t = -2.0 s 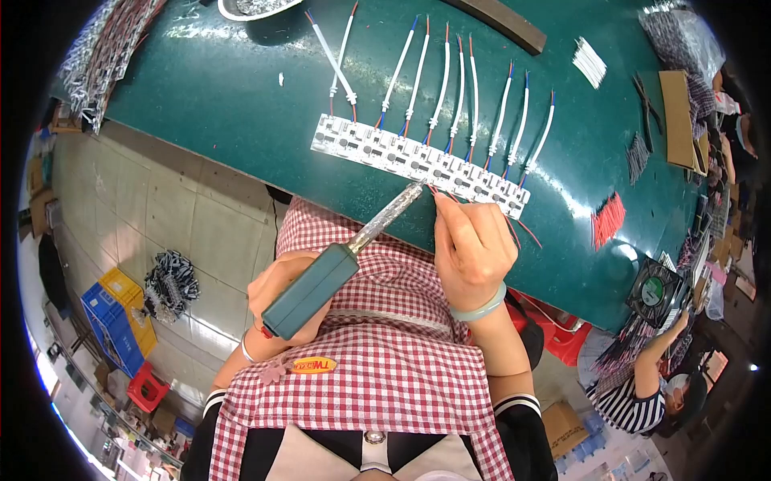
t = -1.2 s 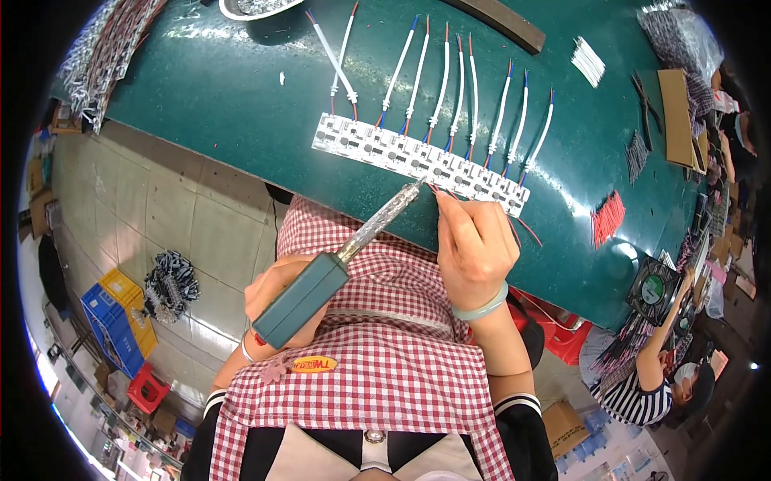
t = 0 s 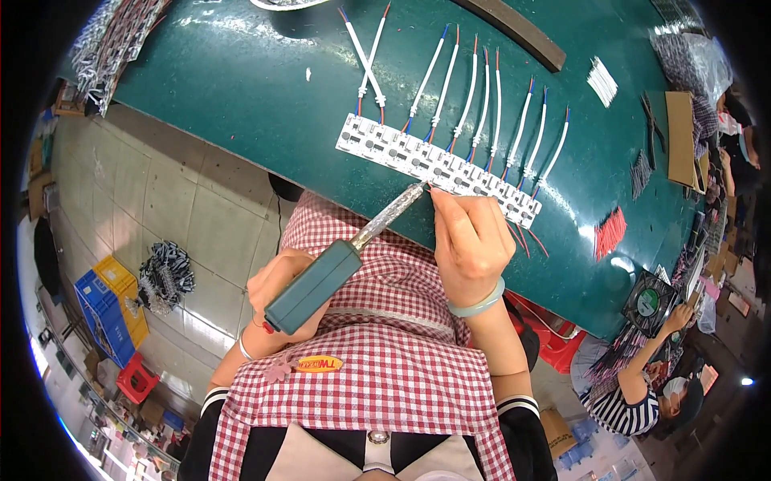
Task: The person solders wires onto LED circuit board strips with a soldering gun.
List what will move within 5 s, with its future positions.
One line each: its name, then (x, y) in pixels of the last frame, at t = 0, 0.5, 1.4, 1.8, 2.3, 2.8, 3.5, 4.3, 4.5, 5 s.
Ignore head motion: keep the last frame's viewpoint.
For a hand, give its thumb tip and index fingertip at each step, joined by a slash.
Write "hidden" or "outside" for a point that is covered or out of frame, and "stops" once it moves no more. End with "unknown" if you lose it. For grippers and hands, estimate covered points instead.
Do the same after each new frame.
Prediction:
green soldering gun: (334, 267) (329, 271) (308, 272) (314, 263) (315, 265) (267, 264) (282, 256) (260, 241) (258, 245) (290, 230)
few short red wires: (431, 188) (430, 189) (428, 191) (407, 178) (405, 178) (425, 194) stops
left hand: (328, 276)/(322, 265) (326, 275)/(320, 259) (313, 282)/(306, 260) (312, 273)/(307, 256) (313, 274)/(306, 264) (290, 279)/(278, 265) (293, 272)/(288, 259) (282, 264)/(274, 235) (278, 258)/(273, 244) (301, 259)/(295, 245)

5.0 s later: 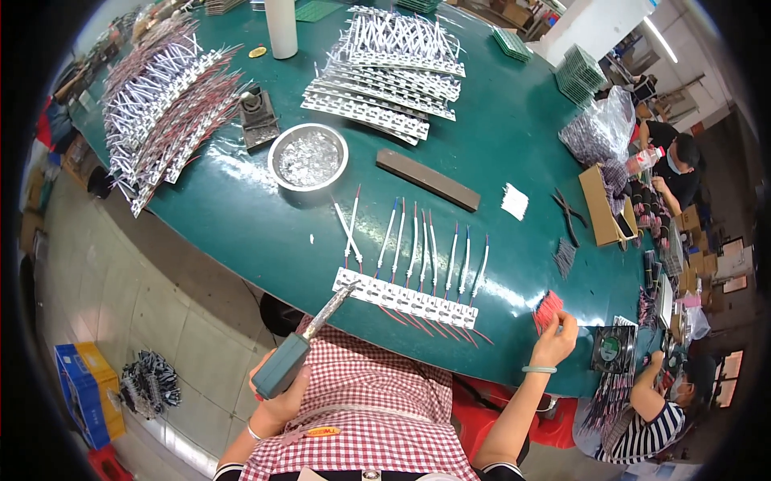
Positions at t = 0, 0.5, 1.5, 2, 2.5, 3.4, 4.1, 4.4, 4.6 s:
green soldering gun: (295, 349) (294, 339) (295, 351) (311, 360) (312, 360) (288, 360) (299, 360) (286, 368) (275, 365)
few short red wires: (555, 316) (548, 315) (384, 303) (376, 305) (372, 305) (365, 305) (361, 298) (358, 297) (351, 299)
left hand: (304, 372)/(299, 360) (306, 368)/(297, 350) (305, 376)/(299, 363) (308, 376)/(302, 365) (305, 377)/(299, 366) (292, 374)/(286, 362) (295, 372)/(289, 360) (290, 375)/(286, 366) (284, 381)/(277, 368)
right hand: (556, 314)/(557, 316) (543, 312)/(545, 313) (388, 310)/(386, 303) (379, 311)/(379, 307) unknown

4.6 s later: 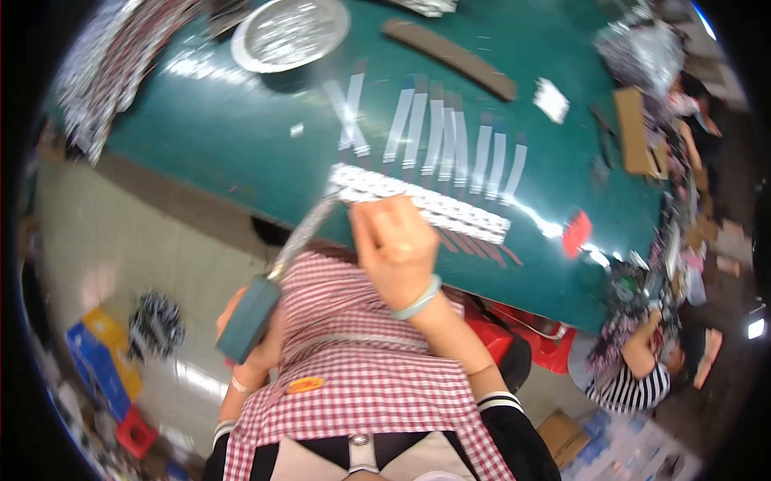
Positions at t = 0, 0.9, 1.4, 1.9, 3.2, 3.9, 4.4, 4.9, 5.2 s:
green soldering gun: (263, 296) (268, 282) (311, 286) (307, 249) (377, 303) (387, 305) (374, 314) (386, 306) (376, 315)
few short red wires: (345, 205) (315, 216) (315, 216) hidden hidden hidden hidden hidden hidden
few short black wires: hidden (582, 168) (560, 205) (487, 214) (460, 250) stops
left hand: (275, 313)/(266, 300) (286, 303)/(279, 290) (326, 311)/(318, 291) (334, 290)/(317, 254) (374, 320)/(373, 301) (376, 320)/(376, 308) (369, 323)/(364, 309) (371, 319)/(372, 308) (372, 321)/(371, 309)
right hand: (362, 214)/(363, 213) (582, 172)/(583, 171) (562, 213)/(566, 207) (493, 223)/(498, 218) (471, 260)/(473, 251) stops

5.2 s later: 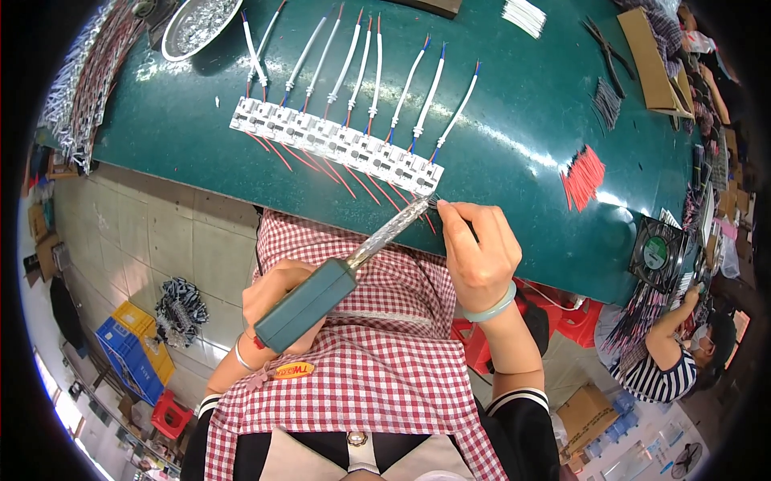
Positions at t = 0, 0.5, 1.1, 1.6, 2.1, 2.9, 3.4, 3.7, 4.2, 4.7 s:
green soldering gun: (328, 284) (339, 275) (313, 273) (330, 261) (328, 264) (290, 240) (304, 259) (317, 257) (318, 252) (305, 256)
few short black wires: (435, 202) (435, 202) (433, 202) hidden hidden (443, 208) (416, 203) (415, 198) stops
left hand: (326, 290)/(320, 276) (331, 287)/(328, 271) (319, 292)/(315, 272) (325, 289)/(324, 271) (325, 289)/(324, 274) (308, 289)/(296, 253) (306, 287)/(302, 267) (309, 286)/(307, 267) (306, 283)/(304, 267) (300, 285)/(297, 269)

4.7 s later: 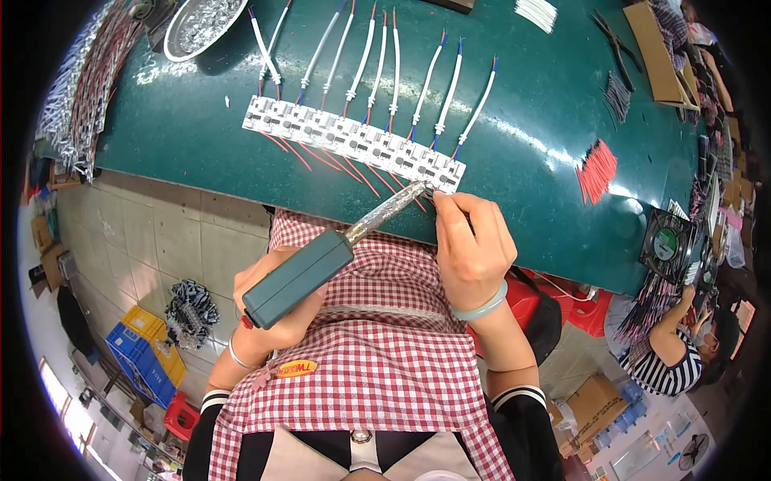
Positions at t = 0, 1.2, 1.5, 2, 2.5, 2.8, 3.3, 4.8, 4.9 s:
green soldering gun: (323, 257) (326, 254) (327, 255) (306, 258) (298, 256) (308, 255) (317, 250) (303, 248) (305, 247)
few short black wires: (432, 192) (419, 189) (421, 190) (424, 191) (406, 180) (402, 180) (405, 179) (393, 172) (392, 172)
left hand: (319, 287)/(316, 270) (306, 282)/(307, 263) (308, 285)/(305, 264) (299, 284)/(298, 264) (293, 280)/(288, 260) (300, 274)/(292, 255) (302, 272)/(296, 254) (292, 272)/(287, 250) (292, 272)/(287, 251)
right hand: (445, 214)/(442, 193) (427, 206)/(427, 189) unknown

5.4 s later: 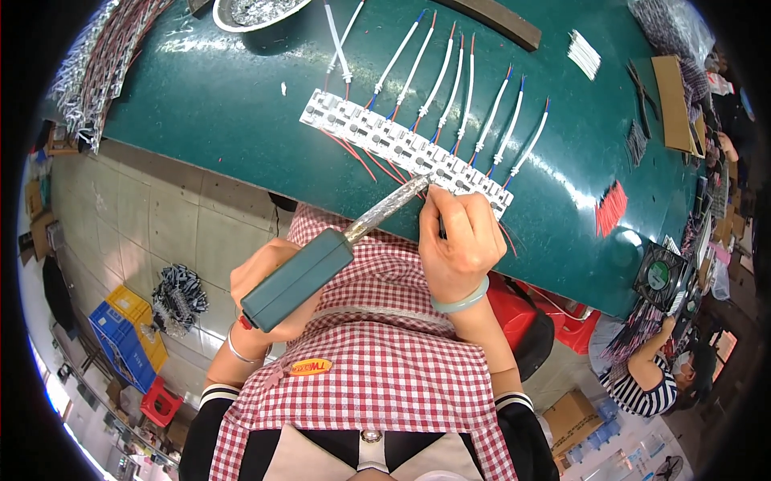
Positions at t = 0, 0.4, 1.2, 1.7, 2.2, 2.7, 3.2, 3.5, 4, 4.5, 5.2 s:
green soldering gun: (323, 256) (308, 252) (317, 246) (316, 250) (296, 249) (296, 243) (311, 240) (311, 235) (309, 232) (294, 236) (290, 233)
few short black wires: (431, 185) (441, 209) (412, 177) (415, 176) (430, 196) (402, 165) (403, 165) (404, 165) (407, 165) (414, 174) (394, 158)
left hand: (318, 275)/(313, 259) (301, 276)/(300, 255) (307, 266)/(301, 247) (307, 267)/(301, 251) (290, 274)/(289, 253) (297, 265)/(285, 240) (300, 261)/(292, 241) (298, 259)/(292, 239) (295, 255)/(288, 238) (287, 263)/(281, 240) (279, 258)/(272, 236)
right hand: (434, 201)/(437, 188) (451, 223)/(452, 213) (420, 190)/(418, 178) (421, 186)/(420, 179) (439, 209)/(440, 200) (410, 175)/(410, 171) (408, 175)/(409, 170) (409, 174)/(411, 174) (411, 172)/(414, 178) (424, 187)/(421, 178) (405, 170)/(409, 166)

